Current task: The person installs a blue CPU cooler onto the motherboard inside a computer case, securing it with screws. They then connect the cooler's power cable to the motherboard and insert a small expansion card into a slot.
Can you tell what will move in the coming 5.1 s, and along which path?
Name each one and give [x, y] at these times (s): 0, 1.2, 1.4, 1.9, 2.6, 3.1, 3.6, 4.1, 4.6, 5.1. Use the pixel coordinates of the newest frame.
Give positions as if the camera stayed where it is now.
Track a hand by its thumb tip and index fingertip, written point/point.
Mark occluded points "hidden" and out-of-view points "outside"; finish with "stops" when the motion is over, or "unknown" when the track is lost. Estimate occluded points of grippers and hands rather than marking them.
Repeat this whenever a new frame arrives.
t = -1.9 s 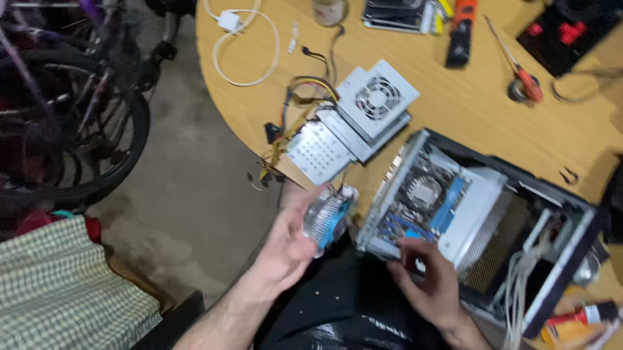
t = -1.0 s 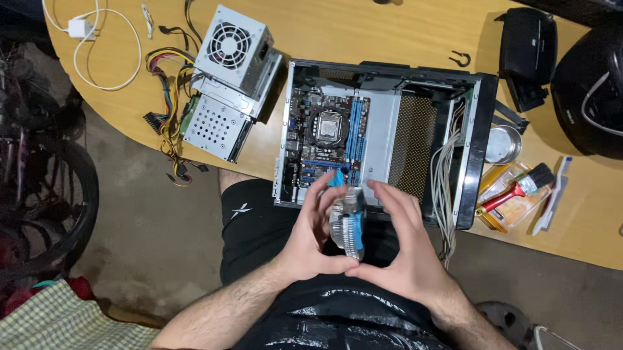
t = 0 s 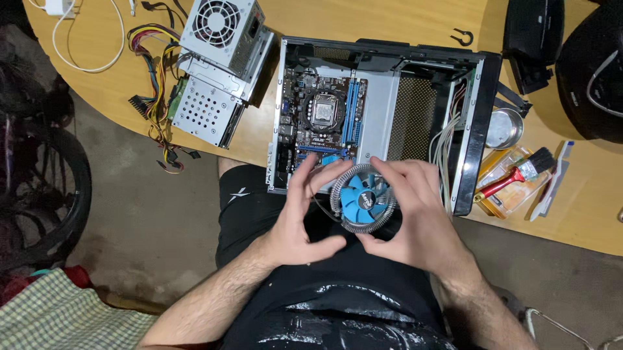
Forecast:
CPU cooler with blue fan and round heatsink: [364, 198] [354, 192] [351, 192] [348, 197] [364, 186] [354, 169] [347, 143] [337, 116] [335, 111] [339, 103]
left hand: [346, 241]/[312, 151] [360, 231]/[329, 155] [361, 226]/[324, 154] [354, 230]/[325, 143] [344, 214]/[322, 122] [328, 173]/[326, 165] [324, 153]/[317, 131] [327, 150]/[301, 120] [325, 167]/[311, 137] [317, 148]/[292, 85]
right hand: [366, 237]/[373, 159] [363, 227]/[356, 153] [361, 226]/[352, 152] [362, 223]/[351, 164] [354, 214]/[356, 152] [335, 204]/[365, 136] [366, 146]/[370, 127] [350, 112]/[351, 98] [348, 108]/[351, 98] [354, 101]/[357, 93]

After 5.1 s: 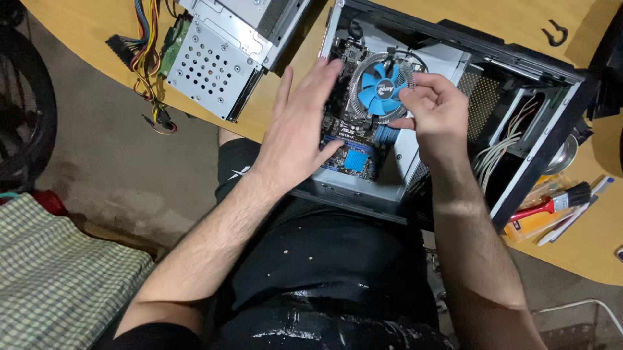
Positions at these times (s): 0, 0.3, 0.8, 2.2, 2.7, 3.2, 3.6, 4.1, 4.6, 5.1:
CPU cooler with blue fan and round heatsink: [384, 88] [400, 80] [434, 89] [449, 94] [446, 96] [430, 100] [428, 157] [417, 183] [428, 183] [419, 189]
left hand: [349, 146]/[337, 63] [327, 149]/[284, 91] [333, 175]/[335, 171] [357, 169]/[344, 163] [358, 168]/[344, 159] [357, 166]/[340, 161] [356, 164]/[348, 150] [345, 94]/[357, 74] [357, 92]/[361, 85] [361, 127]/[320, 88]
right hand: [403, 90]/[408, 79] [421, 84]/[426, 72] [453, 95]/[460, 82] [469, 97]/[469, 86] [467, 95]/[464, 84] [451, 103]/[456, 87] [447, 150]/[447, 134] [439, 177]/[429, 156] [449, 180]/[438, 166] [439, 183]/[428, 170]

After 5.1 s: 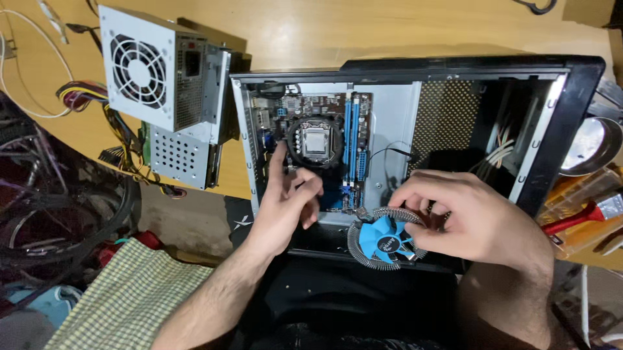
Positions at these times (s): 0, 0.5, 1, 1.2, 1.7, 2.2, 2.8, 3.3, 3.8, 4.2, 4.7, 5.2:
CPU cooler with blue fan and round heatsink: [386, 240] [386, 236] [390, 234] [393, 238] [382, 227] [364, 248] [356, 247] [357, 231] [342, 209] [311, 177] [307, 157] [306, 151]
left hand: [315, 181]/[279, 143] [298, 169]/[288, 140] [326, 215]/[326, 181] [342, 214]/[349, 169] [351, 248]/[343, 185] [372, 289]/[347, 200] [368, 289]/[312, 203] [313, 206]/[328, 186] [319, 240]/[320, 226] [315, 218]/[326, 216] [314, 209]/[318, 210] [310, 208]/[313, 212]
right hand: [409, 231]/[396, 215] [407, 228]/[392, 210] [414, 223]/[400, 206] [413, 225]/[399, 210] [396, 216]/[383, 193] [378, 266]/[361, 211] [364, 300]/[354, 205] [360, 269]/[356, 193] [337, 234]/[340, 169] [315, 228]/[311, 136] [315, 189]/[290, 116] [312, 186]/[295, 114]

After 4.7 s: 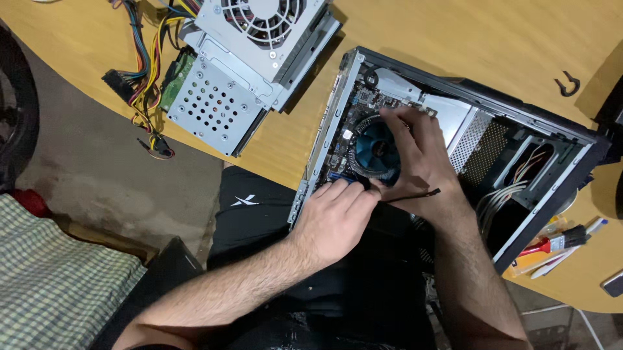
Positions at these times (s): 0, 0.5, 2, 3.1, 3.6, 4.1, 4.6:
left hand: [372, 200]/[373, 201] [368, 198]/[364, 202] [364, 177]/[402, 114] [367, 172]/[406, 114] [391, 182]/[407, 111] [389, 173]/[409, 114] [386, 172]/[407, 114]
right hand: [366, 181]/[379, 105] [363, 178]/[380, 104] [405, 146]/[398, 147] [401, 150]/[402, 160] [401, 146]/[395, 149] [405, 147]/[401, 156] [399, 148]/[397, 158]

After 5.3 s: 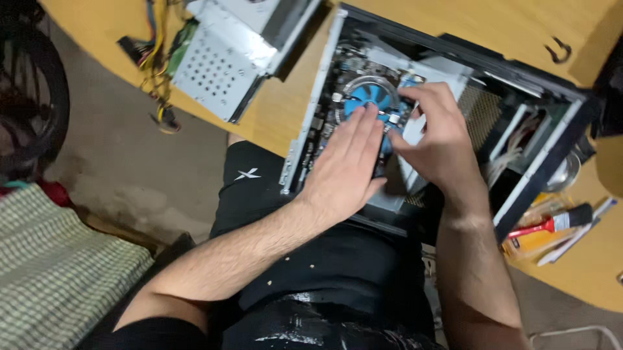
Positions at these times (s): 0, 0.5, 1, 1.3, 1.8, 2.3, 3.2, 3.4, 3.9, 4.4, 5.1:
CPU cooler with blue fan and round heatsink: [370, 104] [362, 111] [358, 116] [365, 116] [360, 116] [362, 113] [362, 109] [361, 110] [359, 112] [363, 107] [363, 104]
left hand: [383, 179]/[382, 120] [362, 185]/[338, 128] [355, 164]/[343, 109] [371, 187]/[363, 142] [367, 204]/[360, 144] [374, 189]/[350, 121] [370, 183]/[340, 115] [364, 176]/[340, 115] [339, 108]/[335, 94] [325, 107]/[325, 96] [317, 97]/[318, 74]
right hand: [395, 133]/[402, 89] [364, 141]/[378, 82] [360, 149]/[368, 80] [369, 147]/[373, 81] [371, 136]/[376, 81] [373, 124]/[380, 84] [358, 125]/[370, 82] [353, 126]/[370, 84] [345, 144]/[373, 77] [344, 140]/[374, 71] [344, 138]/[373, 75]

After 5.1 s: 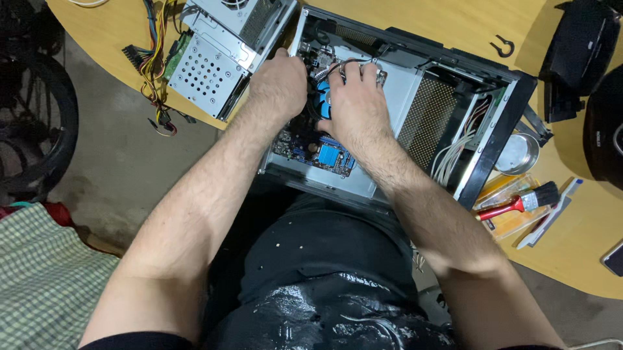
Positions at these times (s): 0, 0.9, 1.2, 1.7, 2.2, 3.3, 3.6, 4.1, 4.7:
left hand: [292, 93]/[293, 75] [310, 89]/[295, 79] [295, 91]/[293, 72] [294, 99]/[291, 71] [293, 95]/[293, 70] [299, 89]/[297, 64] [301, 94]/[296, 62] [297, 89]/[299, 69] [294, 109]/[300, 82]

